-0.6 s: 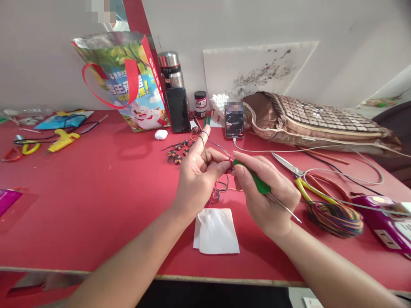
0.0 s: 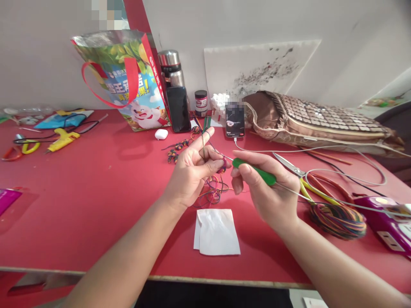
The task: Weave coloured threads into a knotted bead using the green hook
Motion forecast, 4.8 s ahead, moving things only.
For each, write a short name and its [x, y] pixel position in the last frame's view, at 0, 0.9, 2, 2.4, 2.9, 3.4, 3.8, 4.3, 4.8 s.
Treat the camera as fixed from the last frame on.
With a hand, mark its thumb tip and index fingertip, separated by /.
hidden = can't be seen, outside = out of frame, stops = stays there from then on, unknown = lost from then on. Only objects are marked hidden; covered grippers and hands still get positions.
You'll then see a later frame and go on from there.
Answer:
green-handled crochet hook: [255, 172] [256, 168] [260, 166] [267, 169] [268, 171] [268, 172] [270, 172] [261, 163] [258, 164]
multicoloured thread knotted bead: [222, 167] [218, 165] [213, 162] [209, 167] [208, 167] [207, 168] [202, 168] [222, 167] [218, 164]
left hand: [233, 161]/[214, 126] [228, 156]/[213, 125] [222, 154]/[214, 122] [218, 162]/[224, 133] [216, 162]/[224, 135] [215, 162]/[224, 138] [211, 163]/[226, 141] [233, 163]/[228, 130] [226, 151]/[224, 131]
right hand: [239, 166]/[236, 155] [243, 162]/[239, 154] [247, 161]/[244, 154] [252, 165]/[249, 159] [248, 166]/[245, 159] [248, 168]/[244, 160] [252, 165]/[249, 160] [248, 153]/[244, 152] [245, 155]/[243, 153]

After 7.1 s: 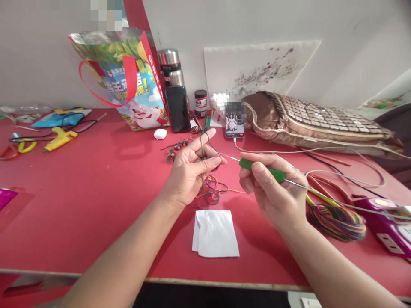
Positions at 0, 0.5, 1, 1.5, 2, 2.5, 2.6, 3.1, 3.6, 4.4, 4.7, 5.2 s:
green-handled crochet hook: [263, 170] [262, 171] [262, 174] [262, 173] [260, 167] [260, 165] [260, 165] [260, 165] [259, 167] [247, 179] [250, 176] [254, 176]
multicoloured thread knotted bead: [216, 164] [213, 164] [206, 169] [204, 169] [220, 168] [219, 162] [219, 162] [220, 168] [219, 168] [224, 172] [217, 169] [210, 168]
left hand: [228, 157]/[219, 130] [224, 158]/[217, 131] [216, 162]/[221, 137] [213, 162]/[220, 140] [231, 162]/[227, 137] [229, 166]/[228, 135] [228, 167]/[227, 136] [228, 159]/[227, 137] [229, 157]/[225, 135] [237, 162]/[226, 136] [227, 158]/[224, 135] [220, 157]/[220, 135]
right hand: [252, 163]/[245, 157] [250, 164]/[244, 157] [250, 167]/[243, 163] [249, 165]/[244, 164] [251, 157]/[244, 157] [251, 155]/[244, 155] [251, 155]/[244, 155] [249, 156]/[245, 157] [248, 159]/[245, 154] [235, 174]/[228, 162] [238, 175]/[233, 158] [243, 171]/[236, 161]

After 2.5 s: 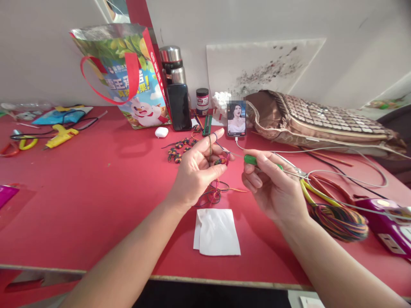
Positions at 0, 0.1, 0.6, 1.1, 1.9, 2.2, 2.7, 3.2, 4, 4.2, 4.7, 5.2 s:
green-handled crochet hook: [263, 163] [263, 163] [263, 164] [262, 166] [250, 177] [252, 175] [257, 174] [261, 175] [262, 162] [259, 164] stops
multicoloured thread knotted bead: [222, 160] [222, 160] [223, 166] [221, 166] [226, 171] [219, 168] [212, 166] [203, 166] [226, 170] [227, 172] [228, 171] [223, 172]
left hand: [232, 164]/[231, 134] [231, 165]/[230, 134] [230, 157]/[230, 135] [232, 156]/[228, 133] [240, 160]/[229, 135] [230, 156]/[226, 133] [223, 155]/[223, 134] [214, 156]/[223, 131] [237, 162]/[235, 142] [238, 164]/[239, 145] [237, 166]/[241, 138] [232, 166]/[238, 138]
right hand: [254, 154]/[247, 153] [254, 154]/[247, 153] [252, 155]/[248, 155] [252, 158]/[248, 152] [237, 173]/[231, 160] [240, 173]/[236, 156] [246, 169]/[239, 159] [251, 170]/[241, 163] [255, 155]/[246, 153] [253, 156]/[244, 155] stops

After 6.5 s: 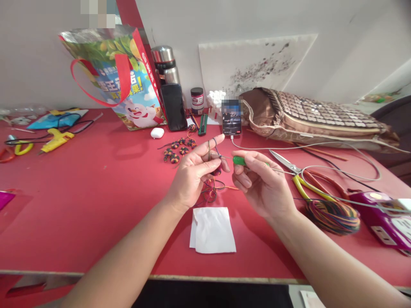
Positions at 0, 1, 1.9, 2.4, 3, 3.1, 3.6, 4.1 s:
left hand: [224, 158]/[227, 137] [228, 163]/[226, 135] [228, 164]/[228, 139] [230, 162]/[228, 143] [230, 165]/[233, 147] [230, 165]/[234, 148] [231, 166]/[234, 146] [230, 168]/[232, 143]

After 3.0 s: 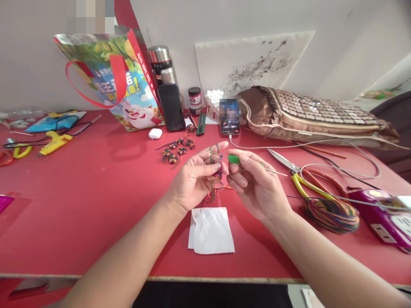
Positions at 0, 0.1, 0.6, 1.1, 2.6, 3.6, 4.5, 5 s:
multicoloured thread knotted bead: [217, 172] [217, 172] [217, 173] [218, 173] [219, 167] [199, 165] [194, 164] [209, 173]
left hand: [227, 165]/[230, 147] [227, 166]/[231, 148] [228, 167]/[231, 146] [227, 168]/[229, 143] [226, 159]/[222, 133] [207, 158]/[209, 128] [202, 159]/[219, 137] [222, 165]/[225, 144]

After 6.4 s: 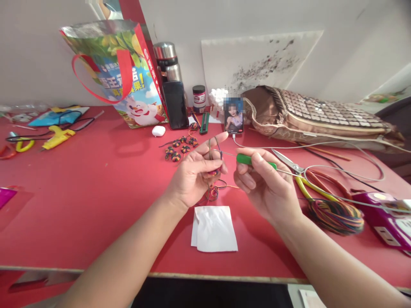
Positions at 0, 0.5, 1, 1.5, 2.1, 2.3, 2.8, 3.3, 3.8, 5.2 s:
green-handled crochet hook: [256, 163] [257, 176] [268, 165] [264, 160] [265, 158] [264, 161] [245, 164] [254, 168] [256, 170] [263, 162]
multicoloured thread knotted bead: [215, 170] [233, 174] [224, 162] [219, 156] [219, 148] [217, 152] [215, 154] [223, 160] [224, 161] [219, 163]
left hand: [226, 161]/[229, 136] [243, 174]/[240, 139] [234, 167]/[230, 137] [230, 163]/[228, 135] [230, 150]/[227, 128] [228, 154]/[222, 133] [219, 151]/[211, 127] [224, 156]/[216, 133] [230, 159]/[218, 133] [221, 159]/[213, 131]
right hand: [249, 153]/[241, 153] [234, 167]/[231, 163] [246, 154]/[239, 151] [248, 150]/[244, 148] [250, 147]/[243, 147] [243, 151]/[236, 147] [220, 156]/[221, 156] [232, 157]/[227, 156] [233, 156]/[234, 151] [251, 143]/[242, 162]

